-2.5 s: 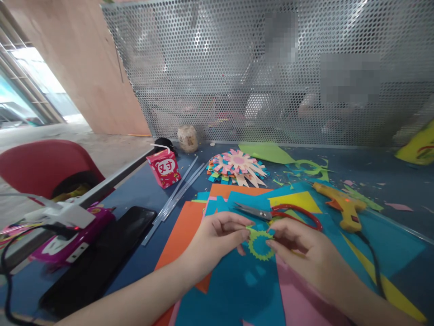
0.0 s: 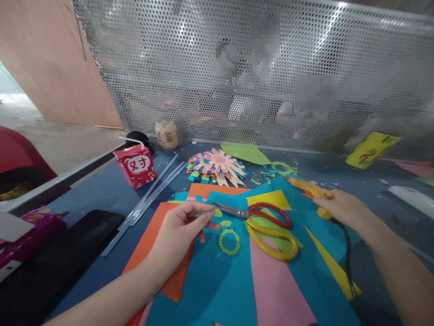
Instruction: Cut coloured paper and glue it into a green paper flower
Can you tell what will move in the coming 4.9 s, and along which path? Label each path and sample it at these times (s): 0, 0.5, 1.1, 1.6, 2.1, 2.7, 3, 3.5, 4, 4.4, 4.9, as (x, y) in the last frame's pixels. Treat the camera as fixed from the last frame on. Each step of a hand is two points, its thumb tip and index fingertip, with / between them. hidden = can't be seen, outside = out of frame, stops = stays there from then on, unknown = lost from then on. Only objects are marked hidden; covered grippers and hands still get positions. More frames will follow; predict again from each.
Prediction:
yellow hot glue gun: (316, 194) (328, 177) (337, 170) (309, 185) (287, 206) (285, 212) (284, 216) (284, 217) (285, 219) (282, 219) (279, 220)
right hand: (310, 198)/(316, 205) (325, 182)/(322, 184) (313, 184)/(321, 178) (288, 200)/(283, 199) (278, 221)/(268, 222) (278, 229)/(267, 227) (278, 233)/(269, 230) (278, 233)/(273, 234) (278, 236)/(274, 236) (277, 233)/(276, 238) (275, 236)/(266, 232)

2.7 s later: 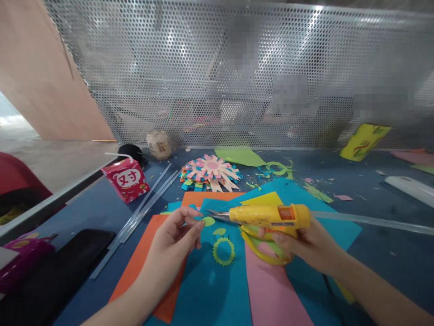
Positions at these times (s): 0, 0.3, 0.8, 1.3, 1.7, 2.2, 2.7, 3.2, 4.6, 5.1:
yellow hot glue gun: (273, 218) (272, 222) (272, 223) (274, 225) (272, 225) (270, 226) (270, 225) (270, 225) hidden (300, 202)
left hand: (205, 219)/(199, 218) (206, 221)/(200, 222) (207, 222)/(201, 222) (207, 225)/(202, 227) (207, 225)/(201, 227) (208, 227)/(202, 228) (207, 227)/(202, 228) (208, 226)/(202, 227) (203, 223)/(198, 229) (205, 220)/(201, 220)
right hand: (269, 235)/(260, 233) (270, 239)/(261, 237) (269, 240)/(266, 241) (270, 243)/(267, 243) (269, 239)/(269, 245) (268, 242)/(259, 239) (267, 244)/(262, 241) (266, 240)/(260, 239) unknown

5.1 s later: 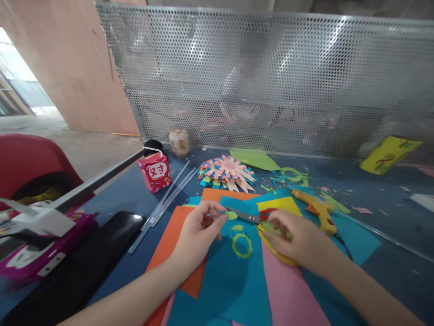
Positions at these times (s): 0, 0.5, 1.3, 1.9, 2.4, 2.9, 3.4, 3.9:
green serrated paper flower: (242, 245) (242, 245) (248, 253) (255, 237) (253, 239) stops
small green paper leaf: (231, 216) (230, 212) (230, 214) (231, 219) (234, 224) (242, 228) (243, 231) (243, 232)
left hand: (229, 213)/(224, 213) (226, 211)/(223, 211) (225, 212)/(225, 213) (227, 216)/(228, 217) (231, 224)/(231, 221) (236, 226)/(236, 228) (237, 229)/(238, 229) (239, 230)/(240, 225)
right hand: (267, 230)/(271, 226) (240, 261)/(236, 229) (247, 256)/(248, 243) (257, 228)/(248, 228) (256, 232)/(259, 228) (253, 231)/(259, 229) (254, 234)/(258, 232) (254, 234)/(258, 232)

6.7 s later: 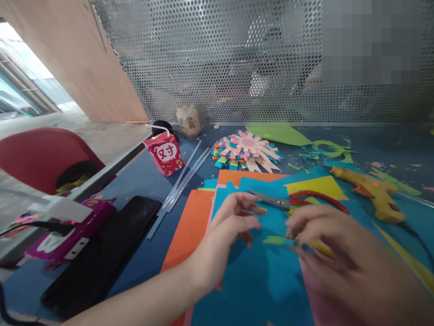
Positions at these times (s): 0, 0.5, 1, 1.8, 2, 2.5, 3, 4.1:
green serrated paper flower: (292, 242) (281, 233) (278, 235) (281, 222) (279, 238) (278, 244) stops
small green paper leaf: (274, 240) (271, 216) (267, 221) (269, 231) (267, 257) (272, 265) stops
left hand: (257, 221)/(259, 205) (261, 222)/(260, 204) (265, 217)/(263, 208) (262, 221)/(260, 209) (274, 246)/(267, 212) (278, 268)/(273, 218) (276, 263)/(272, 218) (280, 262)/(269, 215)
right hand: (295, 247)/(301, 254) (280, 222)/(286, 219) (279, 223)/(287, 222) (302, 234)/(296, 241) (322, 278)/(293, 276) (328, 291)/(292, 287) (326, 291)/(293, 290) (325, 289)/(297, 290)

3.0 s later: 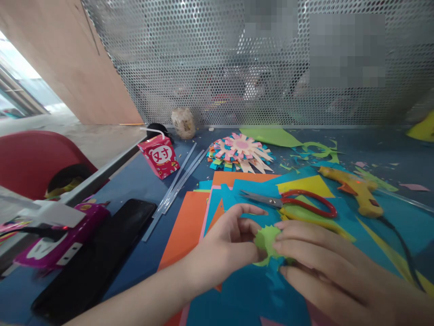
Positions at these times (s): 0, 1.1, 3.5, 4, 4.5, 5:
green serrated paper flower: (269, 242) (268, 240) (277, 268) stops
small green paper leaf: (262, 262) (264, 259) (284, 298) stops
small green paper leaf: (255, 212) (255, 212) (255, 212) (255, 212) (251, 205) (247, 197)
yellow hot glue gun: (354, 187) (354, 187) (341, 177) (348, 167) (355, 156) (363, 143)
left hand: (267, 258)/(263, 216) (271, 256)/(261, 214) (247, 232)/(266, 207) (252, 221)/(263, 191) (250, 214)/(261, 197) (250, 197)/(246, 193)
right hand: (310, 280)/(282, 282) (309, 278)/(285, 281) (332, 179)/(340, 184) unknown

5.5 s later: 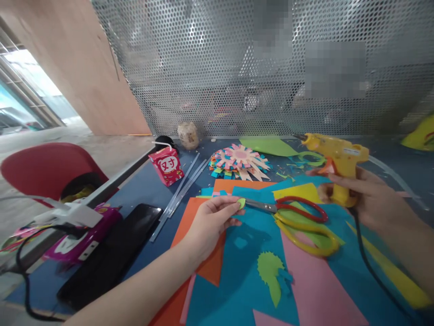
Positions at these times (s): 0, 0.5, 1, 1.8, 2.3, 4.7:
yellow hot glue gun: (338, 157) (314, 183) (297, 195) (295, 196) (296, 195) (366, 210)
left hand: (245, 202)/(240, 201) (239, 199)/(237, 196) (237, 200)/(233, 199) (235, 199)/(232, 198) (234, 199)/(230, 198) (244, 203)/(239, 203)
right hand: (322, 171)/(324, 170) (295, 199)/(295, 205) (285, 210)/(282, 214) (286, 210)/(282, 213) (287, 210)/(286, 215) (348, 198)/(383, 212)

